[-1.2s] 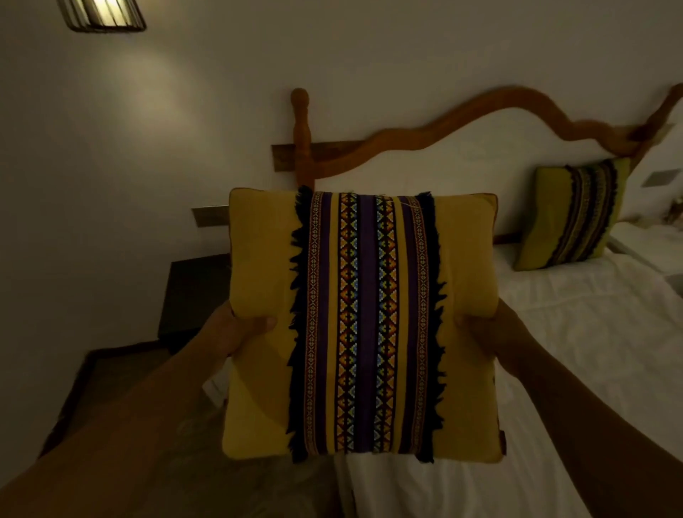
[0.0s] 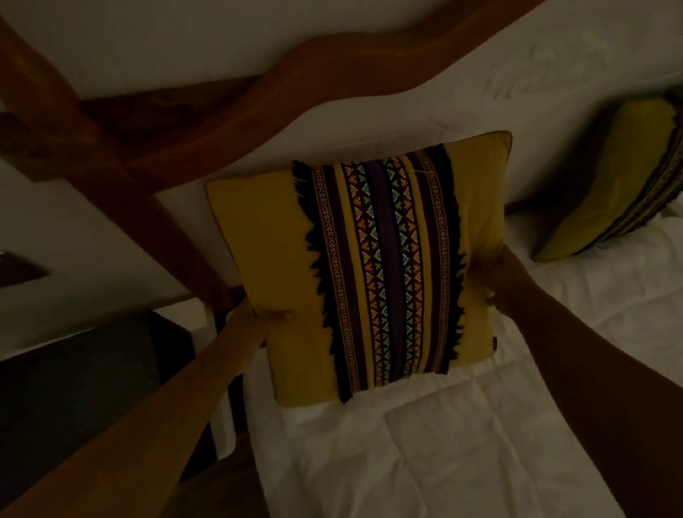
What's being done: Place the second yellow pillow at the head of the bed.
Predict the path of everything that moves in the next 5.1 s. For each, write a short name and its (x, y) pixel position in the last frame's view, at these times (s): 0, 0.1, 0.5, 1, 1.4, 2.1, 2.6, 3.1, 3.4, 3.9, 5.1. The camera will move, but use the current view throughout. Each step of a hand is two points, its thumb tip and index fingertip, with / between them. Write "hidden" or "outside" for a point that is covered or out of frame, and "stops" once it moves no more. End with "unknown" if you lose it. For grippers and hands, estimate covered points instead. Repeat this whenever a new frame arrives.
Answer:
yellow pillow with purple patterned stripe: (382, 278) (388, 260) (401, 234) (405, 246) (398, 251) (398, 251) (398, 251) (398, 251) (398, 251) (398, 251) (404, 245)
left hand: (295, 311)/(277, 284) (306, 295)/(285, 270) (328, 269)/(301, 251) (338, 269)/(308, 256) (324, 280)/(314, 266) (313, 508)/(304, 466) unknown
right hand: (461, 269)/(470, 244) (465, 250)/(474, 228) (471, 225)/(478, 209) (465, 243)/(474, 233) (464, 266)/(461, 264) (604, 478)/(595, 456) outside outside outside (494, 313)/(503, 307) (457, 250)/(464, 222)

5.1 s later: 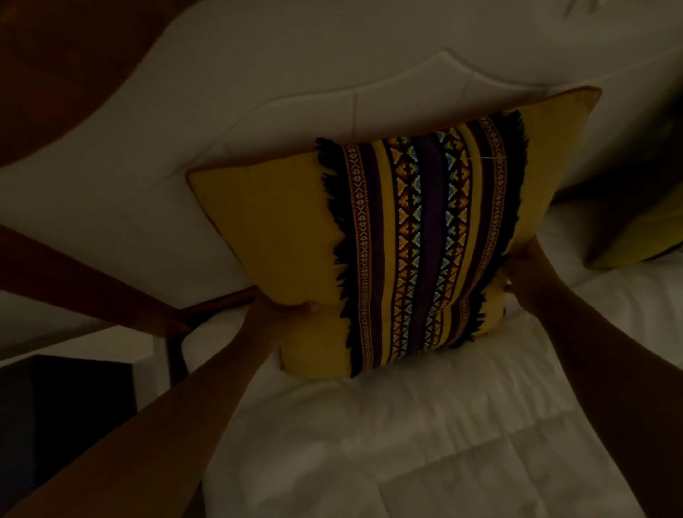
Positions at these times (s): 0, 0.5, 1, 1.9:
yellow pillow with purple patterned stripe: (410, 254) (335, 279) (300, 300) (309, 301)
left hand: (323, 304)/(287, 277) (238, 347)/(223, 309) (210, 353)/(193, 324) (206, 344)/(206, 324)
right hand: (488, 261)/(499, 220) (424, 268)/(442, 232) (375, 279)/(401, 241) (387, 282)/(411, 256)

